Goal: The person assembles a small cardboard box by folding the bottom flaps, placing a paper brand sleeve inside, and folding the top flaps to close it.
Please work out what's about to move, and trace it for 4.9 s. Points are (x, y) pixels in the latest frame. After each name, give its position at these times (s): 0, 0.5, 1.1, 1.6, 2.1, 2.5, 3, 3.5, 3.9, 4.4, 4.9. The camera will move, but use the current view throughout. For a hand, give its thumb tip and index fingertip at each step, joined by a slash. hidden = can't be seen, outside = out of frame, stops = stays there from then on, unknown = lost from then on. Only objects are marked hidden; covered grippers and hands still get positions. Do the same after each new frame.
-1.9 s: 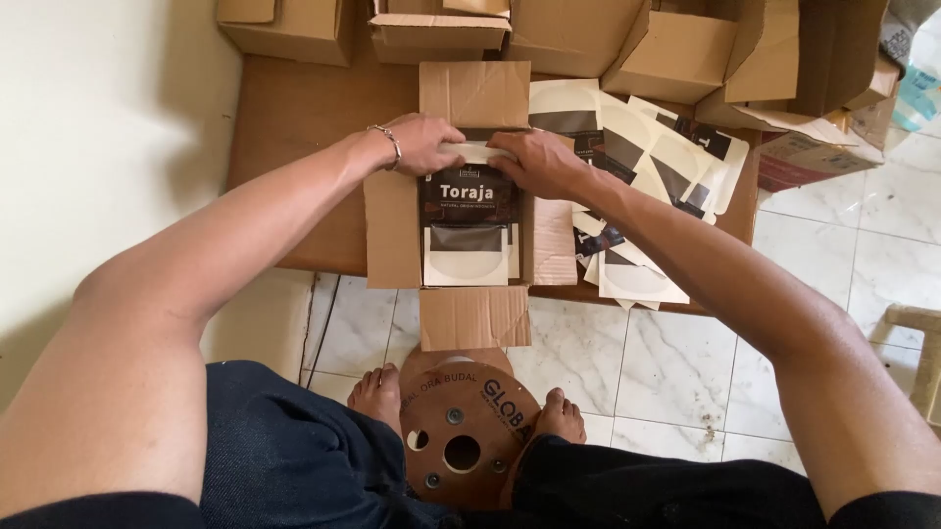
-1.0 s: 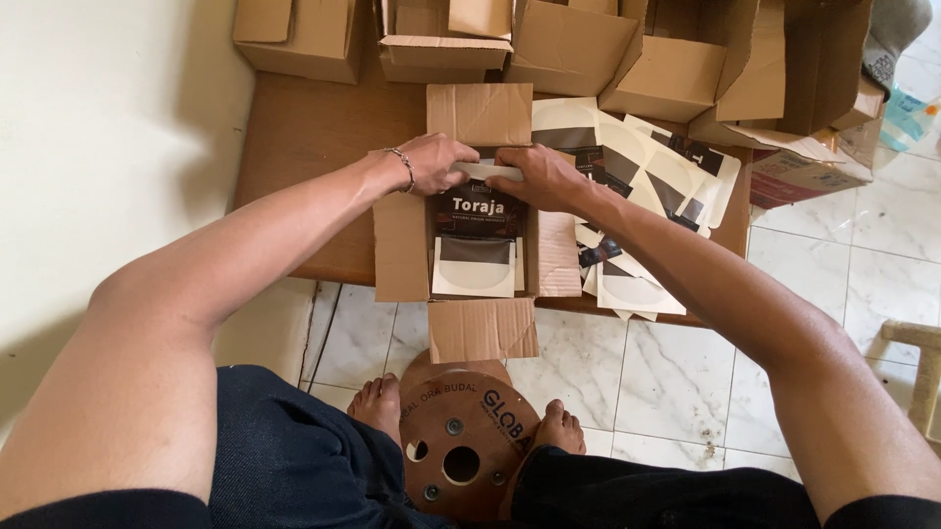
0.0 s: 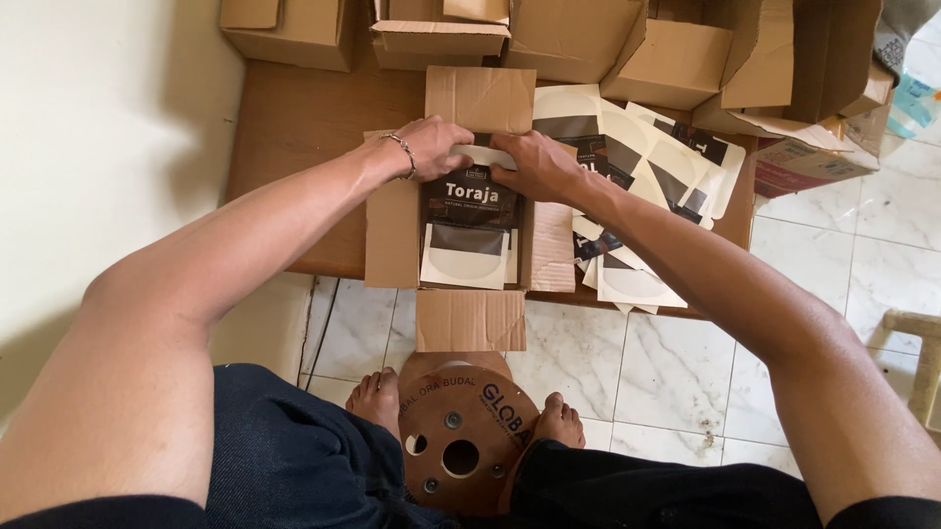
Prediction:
right hand: (491, 167)/(491, 156) (497, 166)/(498, 160) (506, 166)/(502, 162) (499, 167)/(508, 162) stops

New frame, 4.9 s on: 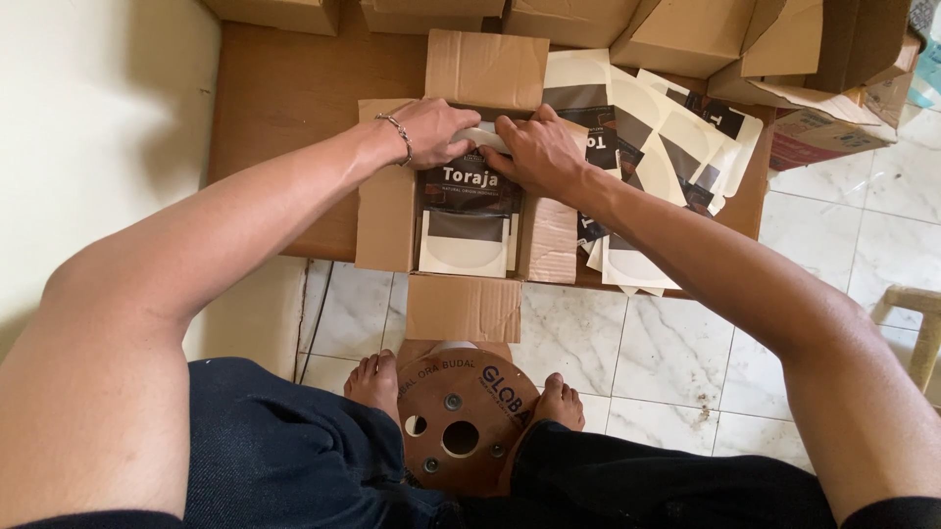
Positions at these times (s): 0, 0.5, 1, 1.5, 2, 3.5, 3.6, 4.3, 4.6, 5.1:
left hand: (469, 143)/(458, 138) (452, 143)/(457, 139) (446, 146)/(453, 143) (443, 137)/(447, 143) (464, 144)/(450, 143) (443, 143)/(448, 143) (436, 143)/(448, 145) (471, 144)/(455, 150) (447, 146)/(452, 149) (464, 143)/(455, 149)
right hand: (482, 147)/(510, 142) (497, 151)/(511, 144) (502, 154)/(512, 151) (502, 151)/(507, 151) (481, 148)/(502, 153) (508, 153)/(512, 152) (510, 154)/(509, 152) (486, 150)/(509, 153) (505, 151)/(513, 153) (484, 149)/(508, 151)

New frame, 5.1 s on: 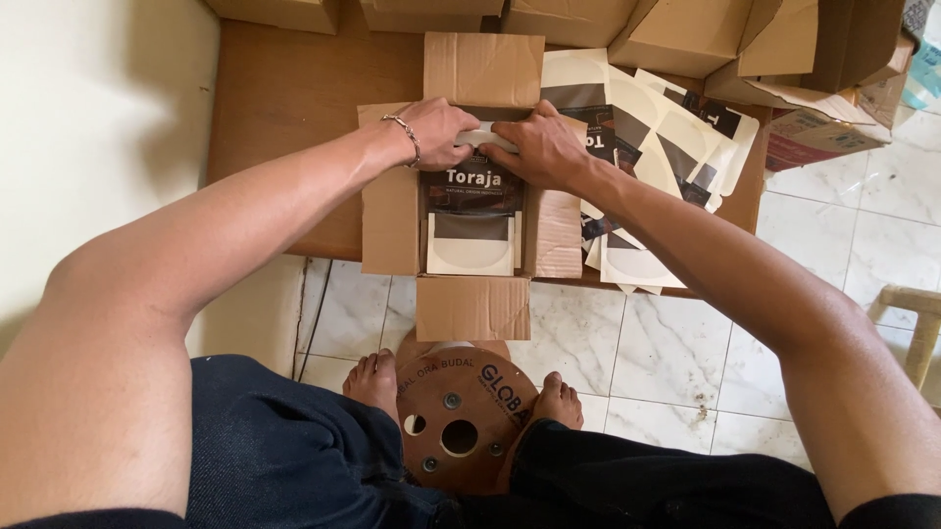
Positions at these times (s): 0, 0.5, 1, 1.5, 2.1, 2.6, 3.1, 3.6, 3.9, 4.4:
left hand: (464, 142)/(455, 148) (440, 145)/(450, 147) (459, 152)/(454, 147) (470, 151)/(460, 150) (447, 156)/(460, 149) (455, 152)/(459, 149) (469, 145)/(457, 147) (436, 144)/(450, 148) (448, 146)/(449, 143) (475, 140)/(458, 147)
right hand: (484, 148)/(507, 150) (506, 153)/(510, 153) (509, 160)/(495, 136) (488, 153)/(504, 146) (511, 160)/(500, 140) (501, 158)/(501, 144) (487, 146)/(510, 152) (515, 155)/(513, 151) (507, 154)/(515, 153) (489, 149)/(509, 152)

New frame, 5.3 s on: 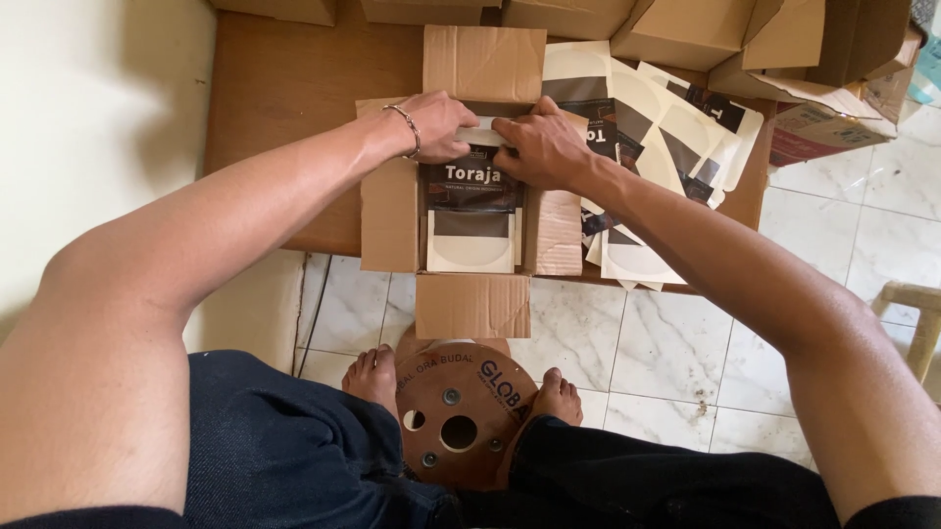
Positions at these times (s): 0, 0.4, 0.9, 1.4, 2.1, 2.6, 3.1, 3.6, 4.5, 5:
Toraja pouch with dark front and cream back: (472, 198) (473, 199) (473, 199) (472, 199) (474, 201) (476, 199) (471, 198) (468, 184) (498, 153) (474, 169)
left hand: (456, 141)/(450, 140) (470, 142)/(455, 144) (435, 139)/(451, 146) (470, 139)/(451, 144) (446, 143)/(454, 147) (466, 148)/(457, 149) (463, 145)/(451, 147) (452, 131)/(453, 134) (494, 105)/(486, 77) (444, 123)/(445, 102)
right hand: (502, 149)/(514, 149) (485, 147)/(511, 148) (509, 153)/(511, 145) (485, 144)/(513, 151) (504, 150)/(505, 150) (477, 146)/(523, 156) (501, 148)/(505, 152) (526, 139)/(493, 117) (539, 82)/(517, 76) (511, 130)/(513, 108)

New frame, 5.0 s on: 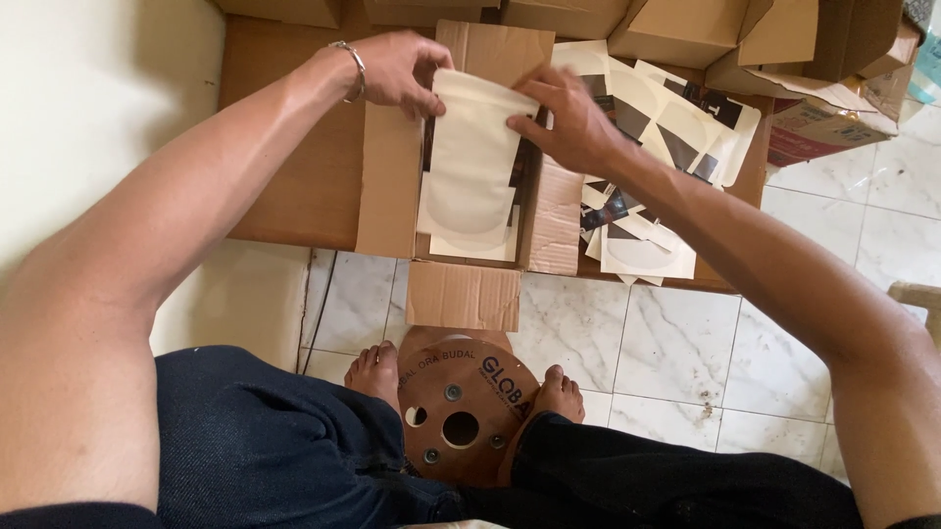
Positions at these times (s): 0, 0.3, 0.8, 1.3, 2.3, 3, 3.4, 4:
Toraja pouch with dark front and cream back: (473, 162) (471, 170) (469, 179) (466, 181) (465, 187) stops
left hand: (444, 116)/(445, 96) (444, 129)/(443, 112) (447, 141)/(470, 104) (445, 129)/(448, 120) (477, 134)/(435, 129) (456, 139)/(464, 116) (465, 144)/(440, 131) (484, 139)/(435, 122)
right hand: (510, 122)/(511, 101) (515, 132)/(518, 118) (515, 134)/(515, 134) (514, 131)/(521, 136) (481, 130)/(517, 145) (506, 146)/(514, 138) (508, 146)/(512, 135) (484, 140)/(519, 144)

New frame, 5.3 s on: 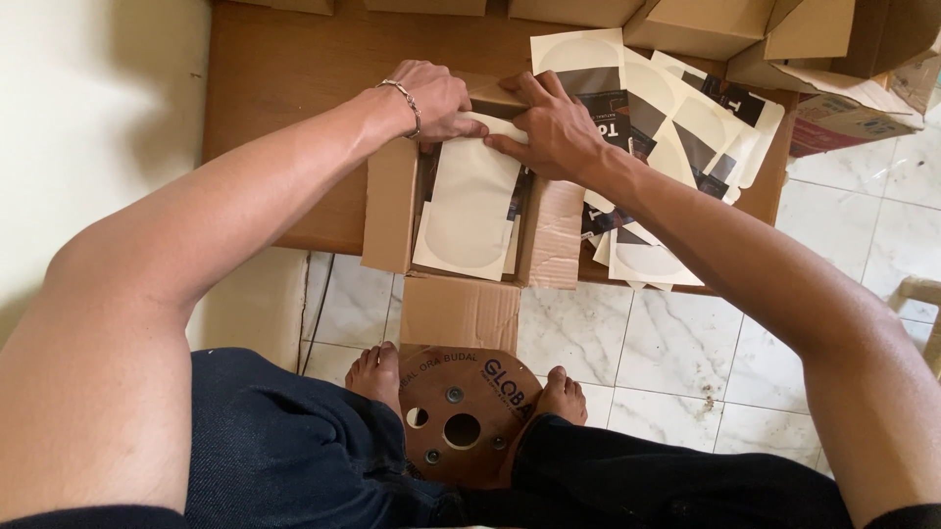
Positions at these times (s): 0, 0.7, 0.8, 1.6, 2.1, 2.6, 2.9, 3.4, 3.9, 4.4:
left hand: (487, 130)/(436, 128) (474, 141)/(435, 129) (480, 140)/(438, 133) (486, 139)/(437, 130) (482, 141)/(443, 130) (456, 139)/(464, 109) (455, 138)/(463, 109) (461, 136)/(432, 131) (486, 133)/(437, 132) (457, 136)/(464, 111)
right hand: (485, 140)/(531, 146) (505, 150)/(518, 138) (505, 149)/(518, 137) (488, 142)/(522, 138) (489, 144)/(530, 146) (502, 151)/(518, 135) (516, 152)/(522, 139) (502, 154)/(522, 136) (488, 143)/(531, 147) (501, 147)/(524, 142)

